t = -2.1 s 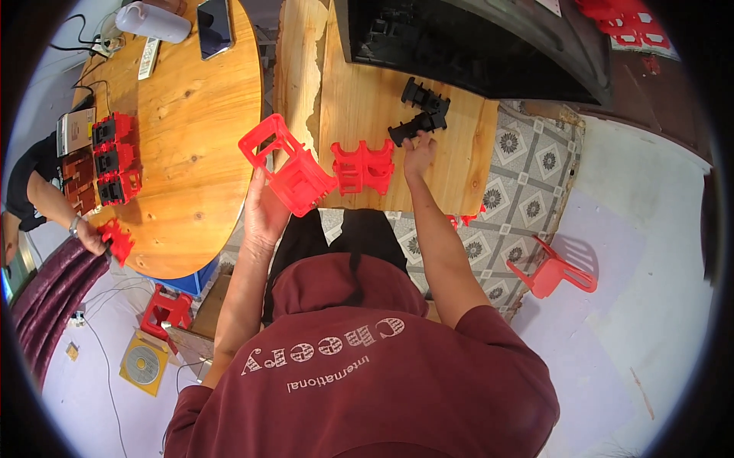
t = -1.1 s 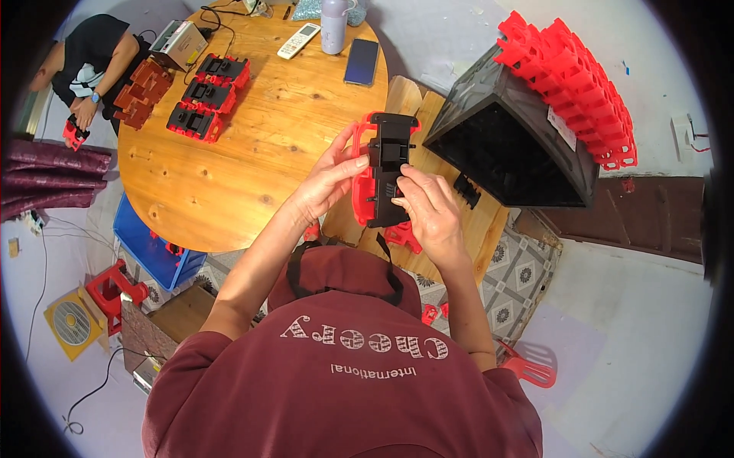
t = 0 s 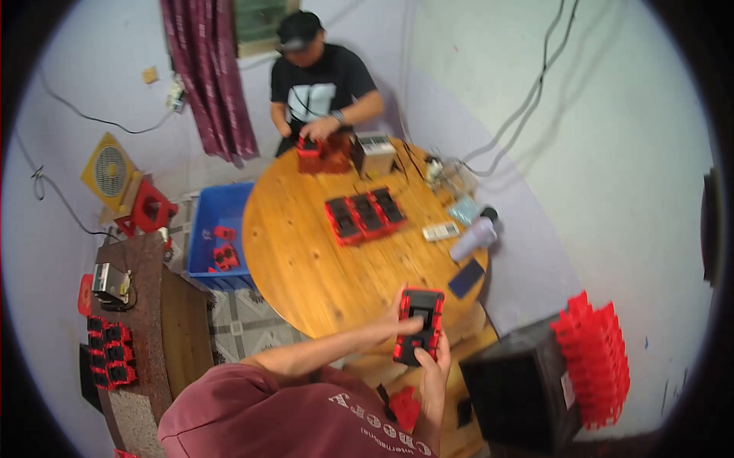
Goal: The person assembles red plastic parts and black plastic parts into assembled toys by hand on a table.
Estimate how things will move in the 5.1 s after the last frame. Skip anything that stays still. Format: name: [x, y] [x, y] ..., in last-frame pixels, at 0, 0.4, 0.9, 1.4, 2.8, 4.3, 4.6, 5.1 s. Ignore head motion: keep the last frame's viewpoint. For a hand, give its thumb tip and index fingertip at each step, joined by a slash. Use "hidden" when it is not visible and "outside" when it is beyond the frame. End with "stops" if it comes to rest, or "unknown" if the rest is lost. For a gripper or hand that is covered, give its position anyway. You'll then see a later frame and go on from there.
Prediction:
red plastic toy body: [406, 326] [353, 308] [315, 234] [350, 239] stops
black plastic toy chassis: [419, 326] [366, 303] [316, 226] [345, 222] stops
red plastic toy body: [401, 406] [401, 406] [401, 406] [401, 406] [456, 384] [461, 366] [456, 370] [446, 345]
black plastic toy chassis: [464, 412] [464, 412] [464, 412] [464, 412] [464, 412] [469, 372] [463, 379] [430, 348]
left hand: [417, 317]/[405, 287] [368, 334]/[360, 291] [317, 239]/[316, 231] [352, 304]/[349, 284] [452, 374]/[450, 373] [463, 354]/[474, 340] [464, 359]/[468, 337] [431, 316]/[431, 317]
right hand: [416, 348]/[433, 322] [375, 327]/[382, 311] [397, 384]/[398, 379] [431, 428]/[433, 428] [454, 414]/[464, 410] [454, 385]/[466, 383] [484, 364]/[496, 358] [440, 367]/[448, 339]

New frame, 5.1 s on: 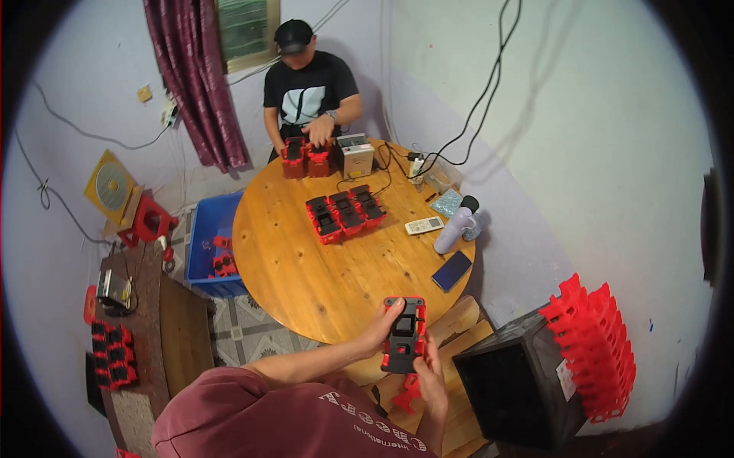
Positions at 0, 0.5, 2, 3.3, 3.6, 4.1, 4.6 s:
red plastic toy body: [417, 332] [383, 327] [307, 240] stops
black plastic toy chassis: [403, 335] [395, 328] [301, 224] stops
red plastic toy body: [406, 395] [406, 395] [412, 390] [423, 370] [435, 368] [423, 381] [422, 379]
bunch of black plastic parts: hidden hidden hidden [491, 366] [452, 392] [440, 400] [422, 408]
left hand: [403, 303]/[407, 306] [392, 347]/[390, 304] [354, 325]/[357, 307] [420, 358]/[424, 362] [435, 360]/[430, 362] [426, 373]/[419, 373] [416, 369]/[420, 365]
right hand: [414, 356]/[425, 329] [392, 354]/[401, 334] [394, 404]/[414, 405] [498, 377]/[496, 387] [456, 400]/[459, 404] [451, 405]/[458, 413] [482, 414]/[477, 416]

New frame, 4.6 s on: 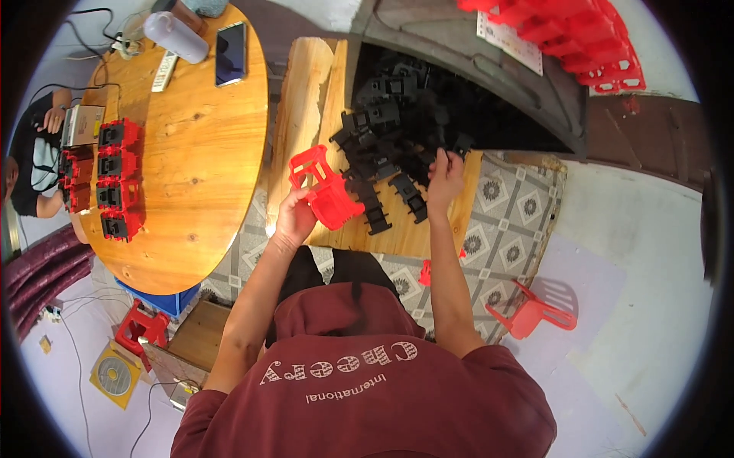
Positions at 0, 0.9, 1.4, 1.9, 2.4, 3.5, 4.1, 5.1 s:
red plastic toy body: [323, 188] [166, 246] [145, 269] [167, 275] [154, 242] [137, 246] [128, 248] [130, 250]
black plastic toy chassis: hidden [147, 276] [130, 275] [162, 267] [148, 263] [118, 249] stops
left hand: [306, 186]/[312, 169] [155, 238]/[159, 189] [133, 254]/[127, 202] [147, 224]/[149, 185] [151, 239]/[141, 226] [128, 246]/[126, 249] [130, 240]/[120, 251] [308, 202]/[307, 183]
right hand: [441, 151]/[438, 154] [212, 262]/[177, 264] [186, 271]/[156, 267] [142, 214]/[147, 181] [184, 260]/[174, 224] [295, 249]/[300, 233] [230, 261]/[223, 231] [412, 131]/[423, 129]

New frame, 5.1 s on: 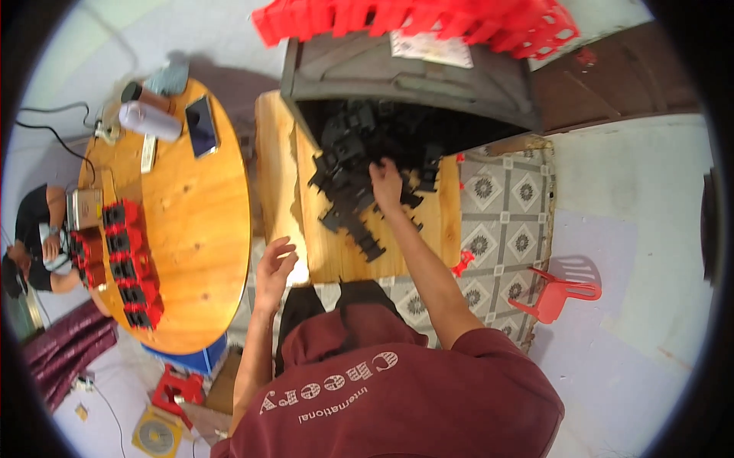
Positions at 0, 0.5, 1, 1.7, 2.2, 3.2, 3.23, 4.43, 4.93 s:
stack of red plastic toy bodies: hidden hidden hidden hidden hidden [404, 235] [404, 235] [402, 357] [331, 304]
pair of red plastic toy bodies: hidden hidden [459, 264] [459, 264] [459, 264] [445, 242] [446, 244] [482, 292] [418, 262]
left hand: [297, 253]/[293, 237] [283, 205]/[277, 180] [352, 316]/[356, 298] [439, 323]/[436, 311] [456, 310]/[449, 301] [404, 243]/[400, 240] [403, 240]/[399, 237] [402, 374]/[391, 369] [321, 319]/[313, 312]
right hand: [379, 163]/[390, 158] [539, 138]/[555, 127] [411, 357]/[409, 358] [504, 306]/[505, 301] [491, 271]/[488, 263] [453, 238]/[451, 238] [453, 240]/[451, 239] [489, 299]/[485, 296] [423, 262]/[419, 256]

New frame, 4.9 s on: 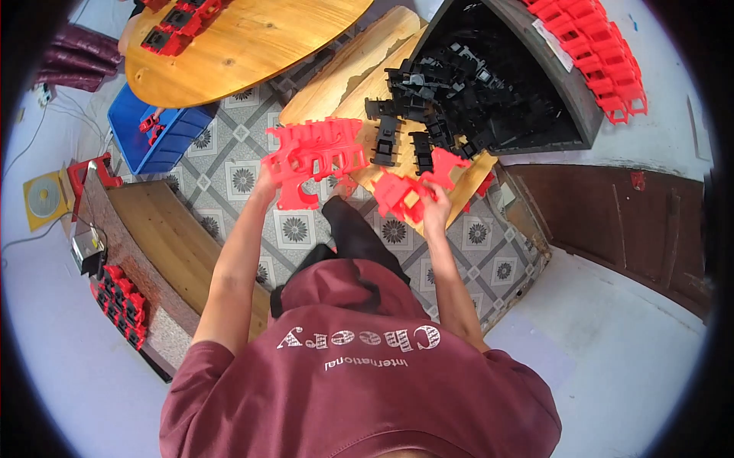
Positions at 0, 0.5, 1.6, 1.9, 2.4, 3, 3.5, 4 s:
stack of red plastic toy bodies: [315, 155] [361, 133] [352, 138] stops
pair of red plastic toy bodies: [417, 185] [421, 120] [412, 129] stops
red plastic toy body: hidden hidden [336, 33] [322, 56] [321, 35] [372, 6] outside [348, 15]
black plastic toy chassis: hidden hidden hidden hidden [430, 49] outside outside [368, 6]
left hand: [292, 165]/[289, 156] [334, 120]/[335, 119] [319, 55]/[315, 62] [290, 57]/[311, 65] [288, 37]/[318, 45] [359, 3]/[363, 3] outside [360, 14]/[357, 15]
right hand: [421, 191]/[422, 183] [419, 135]/[423, 139] [320, 96]/[324, 69] [422, 61]/[423, 57] [438, 75]/[439, 73] [402, 46]/[422, 33] [379, 43]/[395, 23] [387, 24]/[389, 20]

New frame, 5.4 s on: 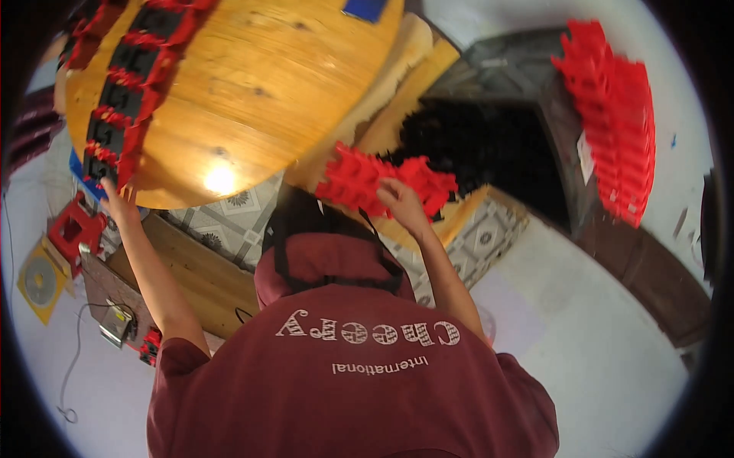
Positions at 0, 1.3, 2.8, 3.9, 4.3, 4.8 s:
red plastic toy body: [117, 192] [190, 179] hidden hidden hidden hidden
black plastic toy chassis: [100, 187] [166, 180] hidden hidden hidden hidden
red plastic toy body: hidden [369, 226] [393, 210] [399, 207] [396, 213] [415, 204]
black plastic toy chassis: hidden hidden [428, 220] [431, 206] [427, 213] [394, 212]
left hand: [110, 178]/[106, 185] [365, 222]/[375, 177] [401, 188]/[395, 154] [411, 215]/[374, 152] [417, 215]/[383, 153] [375, 187]/[367, 159]
right hand: [381, 190]/[383, 179] [443, 118]/[451, 109] [451, 220]/[454, 210] [431, 226]/[451, 235] [432, 227]/[457, 225] [420, 209]/[420, 160]

